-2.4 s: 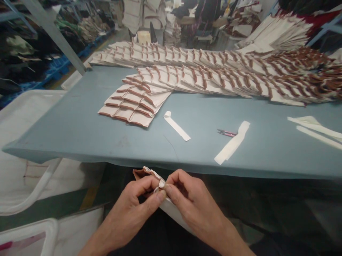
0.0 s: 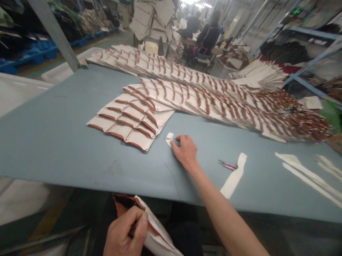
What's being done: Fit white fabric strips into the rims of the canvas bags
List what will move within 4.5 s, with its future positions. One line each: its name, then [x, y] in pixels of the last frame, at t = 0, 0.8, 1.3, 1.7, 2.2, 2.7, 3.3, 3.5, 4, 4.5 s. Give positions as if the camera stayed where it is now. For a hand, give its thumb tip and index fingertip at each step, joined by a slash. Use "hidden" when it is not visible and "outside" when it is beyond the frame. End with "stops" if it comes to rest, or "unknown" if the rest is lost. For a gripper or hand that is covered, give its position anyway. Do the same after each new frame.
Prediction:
cream canvas bag with brown lining: [152, 235] outside outside outside outside outside outside outside outside outside
white fabric strip: [171, 142] [191, 235] [182, 255] [178, 245] [183, 236] outside outside outside [182, 254] [186, 239]
left hand: [144, 213]/[142, 234] [183, 234]/[184, 215] outside outside outside outside/[176, 249] outside outside [131, 253]/outside outside
right hand: [174, 142]/[176, 141] [190, 224]/[192, 228] [186, 246]/[181, 246] outside [191, 255]/outside outside outside [194, 255]/outside outside outside/[191, 252]

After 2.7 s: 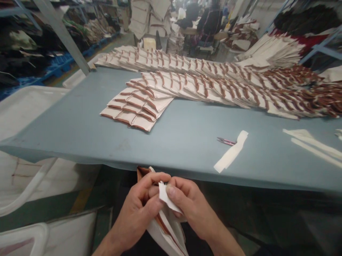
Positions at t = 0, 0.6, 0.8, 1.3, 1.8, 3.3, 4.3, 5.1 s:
cream canvas bag with brown lining: [163, 229] [167, 232] [165, 233] [157, 222] [168, 201] [157, 212] [159, 205] [161, 214]
white fabric strip: [168, 198] [166, 194] [168, 197] [174, 193] [179, 186] [172, 189] [172, 193] [171, 214]
left hand: [168, 195]/[166, 184] [170, 189]/[162, 197] [166, 188]/[160, 200] [132, 175]/[146, 192] [162, 186]/[163, 197] [157, 185]/[153, 207] [159, 191]/[164, 200] [157, 193]/[163, 201]
right hand: [166, 186]/[169, 203] [163, 183]/[165, 195] [174, 177]/[163, 199] [175, 190]/[173, 201] [183, 188]/[180, 191] [168, 185]/[173, 196] [165, 187]/[171, 197] [162, 185]/[169, 197]

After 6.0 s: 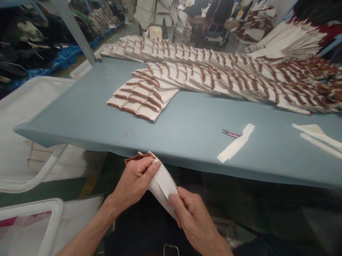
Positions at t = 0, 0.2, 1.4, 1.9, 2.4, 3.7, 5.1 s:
cream canvas bag with brown lining: [158, 193] [158, 199] [141, 221] [151, 218] [157, 216] [144, 220] outside
white fabric strip: [166, 185] [169, 190] [154, 229] [167, 221] [174, 220] [163, 230] outside
left hand: [158, 163]/[152, 179] [161, 163]/[151, 180] [148, 182]/[148, 191] [154, 178]/[155, 189] [157, 183]/[163, 186] [159, 184]/[135, 192] [168, 230]/[121, 233]
right hand: [170, 193]/[173, 213] [178, 207]/[177, 226] [154, 166]/[170, 194] [163, 159]/[170, 189] [167, 172]/[188, 185] [155, 200]/[171, 207] [165, 237]/[177, 214]

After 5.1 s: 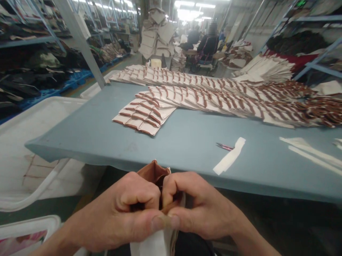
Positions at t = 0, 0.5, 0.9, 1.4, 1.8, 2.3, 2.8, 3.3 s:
cream canvas bag with brown lining: [152, 238] [151, 228] [123, 223] [176, 241] [177, 224] [175, 232] [168, 226] [163, 240]
white fabric strip: [156, 245] [121, 251] hidden hidden hidden hidden hidden hidden
left hand: [166, 216]/[131, 222] [142, 211]/[110, 210] unknown
right hand: [164, 213]/[173, 210] [177, 165]/[166, 178] [176, 194]/[181, 201] [211, 223]/[216, 215] [199, 192]/[209, 199] [183, 210]/[193, 206] [177, 200]/[190, 203] [170, 205]/[184, 206]

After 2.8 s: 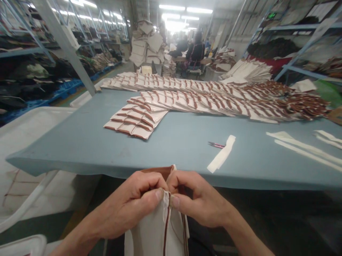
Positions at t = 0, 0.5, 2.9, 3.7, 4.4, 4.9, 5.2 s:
cream canvas bag with brown lining: [157, 226] [151, 242] [154, 239] [157, 236] [151, 231] [154, 234] [159, 233]
left hand: [165, 193]/[160, 210] [166, 213]/[151, 218] unknown
right hand: [165, 199]/[179, 202] [159, 206]/[174, 205] [164, 204]/[171, 208] [163, 203]/[166, 207] [171, 205]/[166, 213] [170, 203]/[166, 211] [172, 203]/[174, 212]

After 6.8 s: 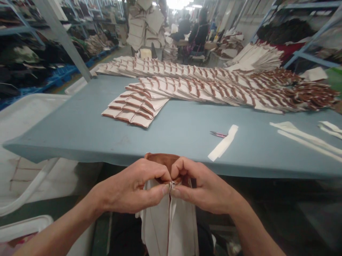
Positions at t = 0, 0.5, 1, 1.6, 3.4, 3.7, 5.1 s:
cream canvas bag with brown lining: [169, 217] [173, 215] [165, 215] [160, 216] stops
left hand: [164, 183]/[161, 195] [170, 180]/[164, 193] [163, 185]/[156, 192] [158, 186]/[152, 195] [156, 180]/[139, 193] [153, 180]/[150, 192] [147, 187]/[160, 190]
right hand: [169, 192]/[175, 183] [174, 188]/[179, 184] [172, 186]/[170, 183] [165, 185]/[169, 188] [163, 179]/[161, 182] [160, 186]/[166, 188] [165, 190]/[165, 192]

